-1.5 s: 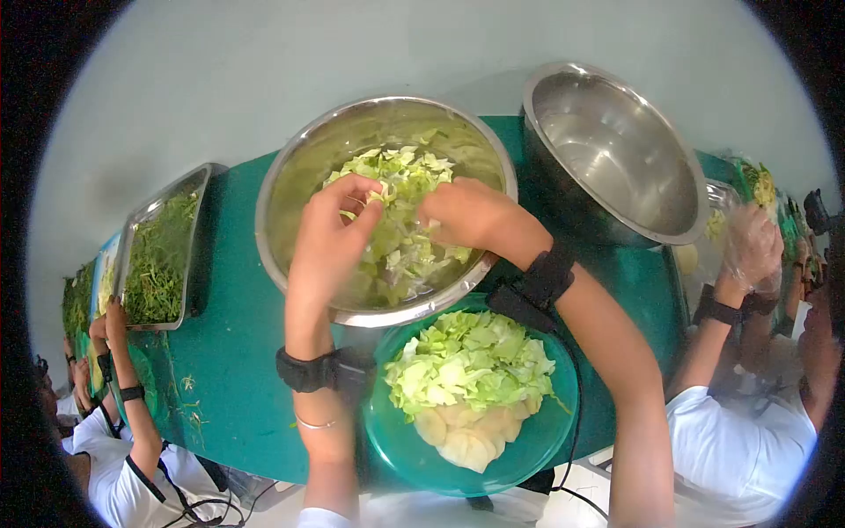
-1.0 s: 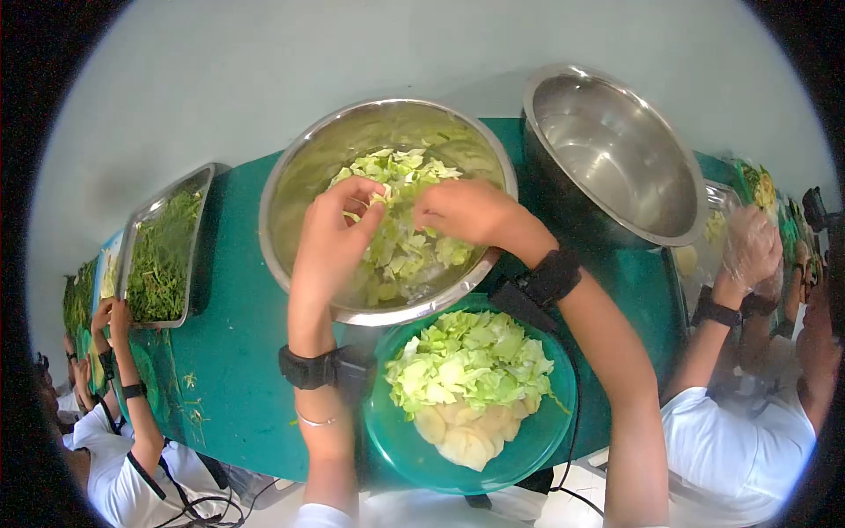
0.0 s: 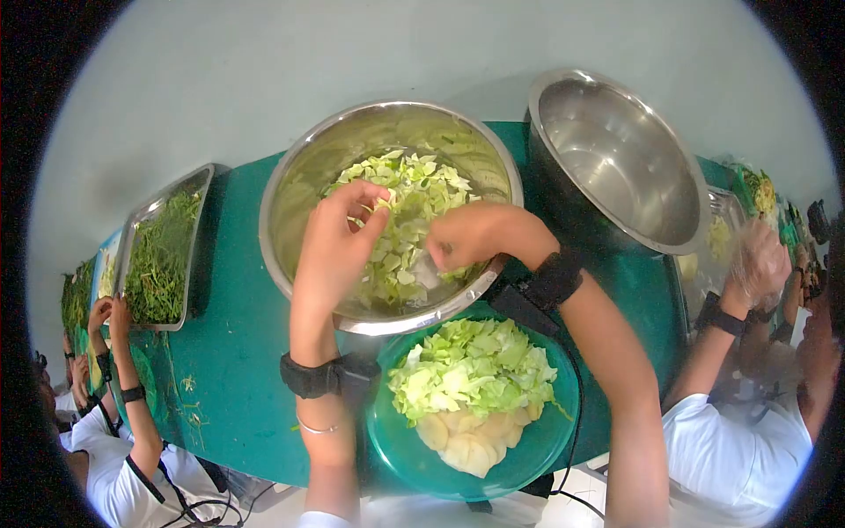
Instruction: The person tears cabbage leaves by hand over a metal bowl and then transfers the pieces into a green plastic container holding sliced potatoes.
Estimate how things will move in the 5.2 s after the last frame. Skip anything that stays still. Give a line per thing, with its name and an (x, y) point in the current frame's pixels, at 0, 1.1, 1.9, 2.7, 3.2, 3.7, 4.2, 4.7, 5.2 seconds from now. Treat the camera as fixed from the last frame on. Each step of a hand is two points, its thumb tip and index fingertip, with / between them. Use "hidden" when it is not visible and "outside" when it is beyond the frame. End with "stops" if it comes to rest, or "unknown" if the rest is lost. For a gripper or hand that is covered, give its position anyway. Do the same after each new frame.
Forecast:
bunch of torn cabbage pieces: (379, 203) (397, 212) (404, 207) (368, 197) (368, 196) (377, 195) stops
left hand: (384, 210)/(384, 198) (382, 208)/(380, 196) (403, 204)/(401, 200) (378, 206)/(361, 193) (378, 203)/(362, 191) (383, 206)/(368, 193) stops
right hand: (447, 262)/(445, 259) (413, 212)/(403, 195) (413, 205)/(399, 172) (435, 239)/(432, 223) (437, 257)/(425, 236) (420, 232)/(421, 216) (426, 235)/(425, 223) (425, 223)/(422, 212) (438, 252)/(437, 246)

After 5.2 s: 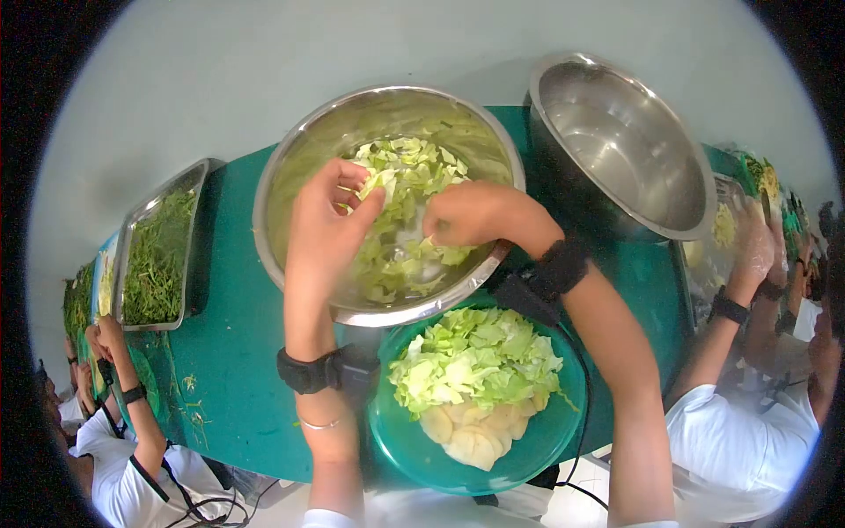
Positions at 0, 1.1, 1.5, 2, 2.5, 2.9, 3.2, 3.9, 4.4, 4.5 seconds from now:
bunch of torn cabbage pieces: (375, 182) (378, 185) (378, 184) (376, 187) (382, 193) (391, 187) (395, 184) (395, 187) (389, 189) (388, 189)
left hand: (381, 191)/(364, 178) (379, 195)/(366, 180) (378, 195)/(365, 178) (376, 198)/(364, 185) (379, 198)/(367, 183) (380, 196)/(371, 181) (385, 197)/(374, 179) (411, 208)/(380, 181) (393, 209)/(374, 184) (390, 204)/(370, 182)
right hand: (438, 240)/(436, 234) (447, 250)/(444, 241) (444, 278)/(450, 274) (415, 240)/(413, 234) (409, 234)/(405, 222) (411, 199)/(406, 186) (414, 193)/(408, 164) (417, 191)/(405, 172) (410, 181)/(414, 179) (410, 178)/(414, 178)

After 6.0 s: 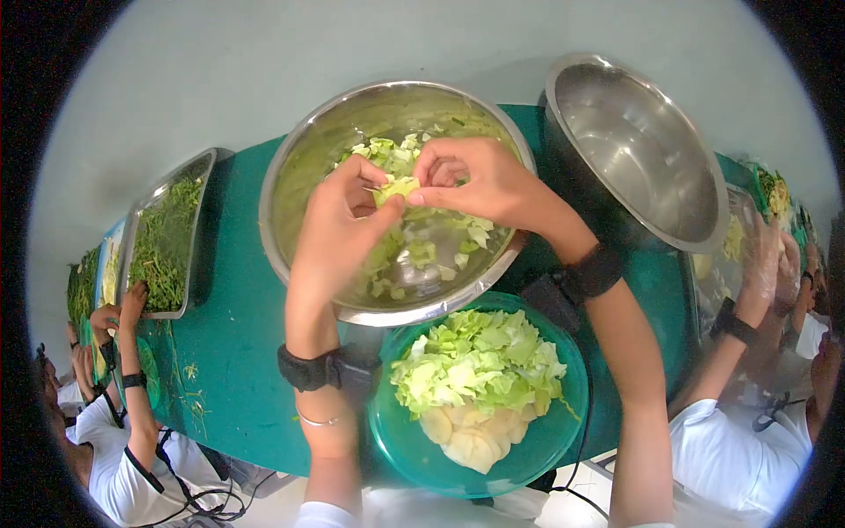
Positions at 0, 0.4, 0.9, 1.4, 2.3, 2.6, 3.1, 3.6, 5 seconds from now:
bunch of torn cabbage pieces: (395, 193) (391, 186) (389, 184) (388, 181) (380, 174) (392, 189) (398, 190) stops
left hand: (401, 202)/(382, 189) (392, 193)/(373, 181) (389, 193)/(370, 182) (386, 191)/(369, 180) (379, 181)/(360, 174) (395, 189)/(376, 178) (413, 199)/(395, 184) (400, 193)/(383, 180) (412, 201)/(397, 190)
right hand: (418, 198)/(424, 186) (428, 176)/(413, 158) (471, 258)/(434, 225) (461, 272)/(436, 266) (418, 197)/(412, 183) (420, 195)/(413, 176) (421, 188)/(420, 176) (424, 178)/(420, 158) (418, 185)/(417, 166)

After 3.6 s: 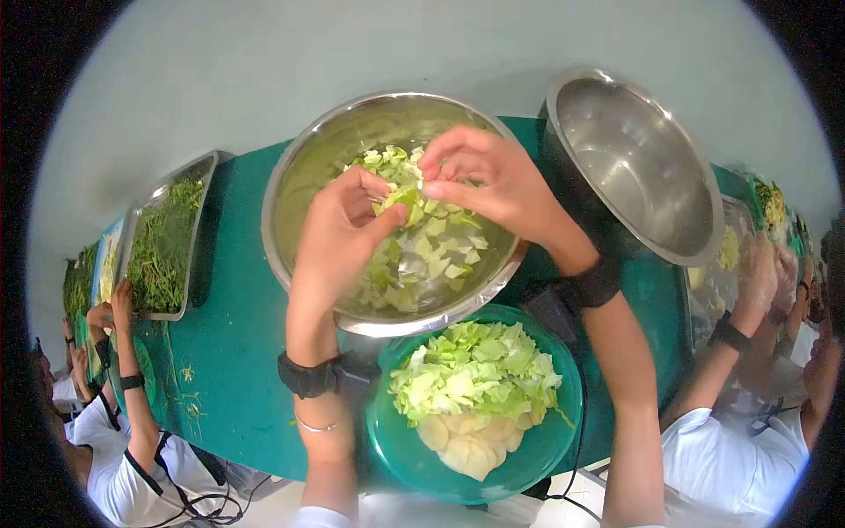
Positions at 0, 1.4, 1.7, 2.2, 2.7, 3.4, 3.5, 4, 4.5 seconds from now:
bunch of torn cabbage pieces: (400, 202) (400, 209) (388, 190) (399, 199) (401, 194) (429, 248) (454, 300) hidden hidden
left hand: (404, 207)/(387, 193) (415, 215)/(401, 203) (394, 191)/(377, 182) (403, 206)/(388, 194) (409, 203)/(394, 190) (428, 267)/(412, 237) (445, 319)/(437, 285) (441, 391)/(447, 375) (420, 401)/(435, 381)
right hand: (429, 193)/(425, 173) (422, 200)/(421, 181) (413, 218)/(419, 205) (421, 215)/(427, 203) (423, 207)/(434, 202) (440, 144)/(441, 178) (434, 151)/(442, 183) (426, 182)/(437, 188) (458, 239)/(439, 222)

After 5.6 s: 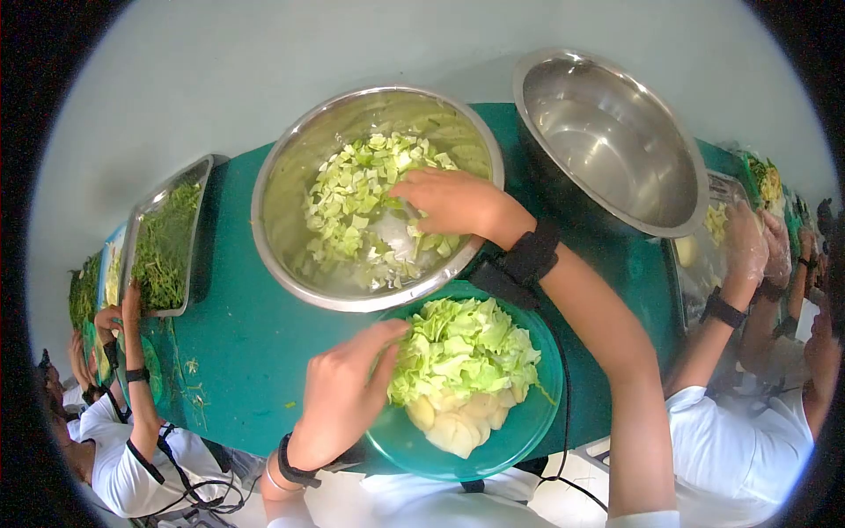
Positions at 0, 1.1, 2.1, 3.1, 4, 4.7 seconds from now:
left hand: (388, 355)/(399, 332) (355, 181)/(361, 171) (372, 208)/(360, 210) (366, 204)/(351, 211) stops
right hand: (421, 225)/(400, 201) (400, 198)/(405, 190) (396, 217)/(389, 193) (415, 230)/(403, 214) (428, 276)/(420, 249) (405, 211)/(397, 201)

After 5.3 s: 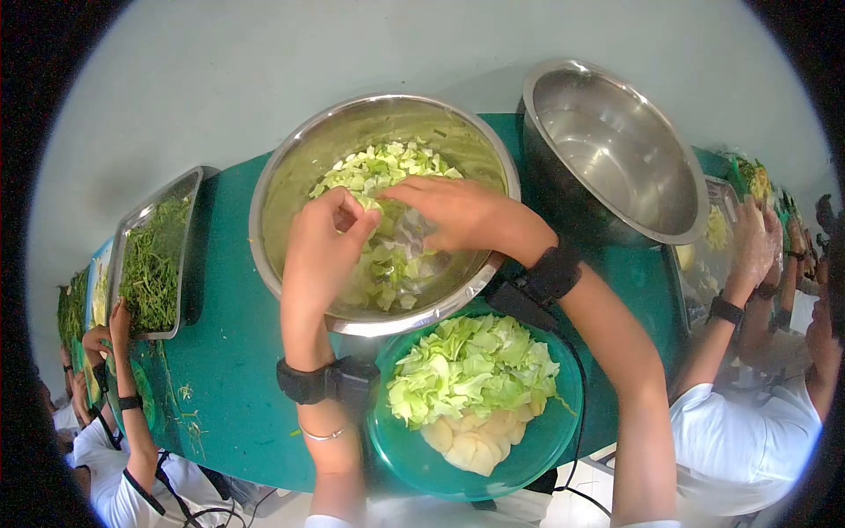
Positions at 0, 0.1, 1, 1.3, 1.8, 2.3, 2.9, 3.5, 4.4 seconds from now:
small bunch of cabbage pieces: (368, 203) (369, 203) (367, 205) (366, 201) (367, 200) (367, 204) (370, 206) (377, 209) (392, 214)
left hand: (374, 215)/(358, 225) (374, 216)/(356, 226) (373, 213)/(356, 224) (374, 213)/(356, 223) (373, 212)/(356, 221) (372, 212)/(354, 223) (374, 215)/(356, 225) (374, 219)/(360, 224) (402, 227)/(391, 222)
right hand: (429, 244)/(386, 197) (436, 249)/(387, 213) (437, 247)/(409, 240) (427, 199)/(412, 190) (443, 225)/(449, 221) (440, 252)/(448, 246) (438, 254)/(426, 242) (400, 224)/(397, 213) (398, 217)/(406, 202)

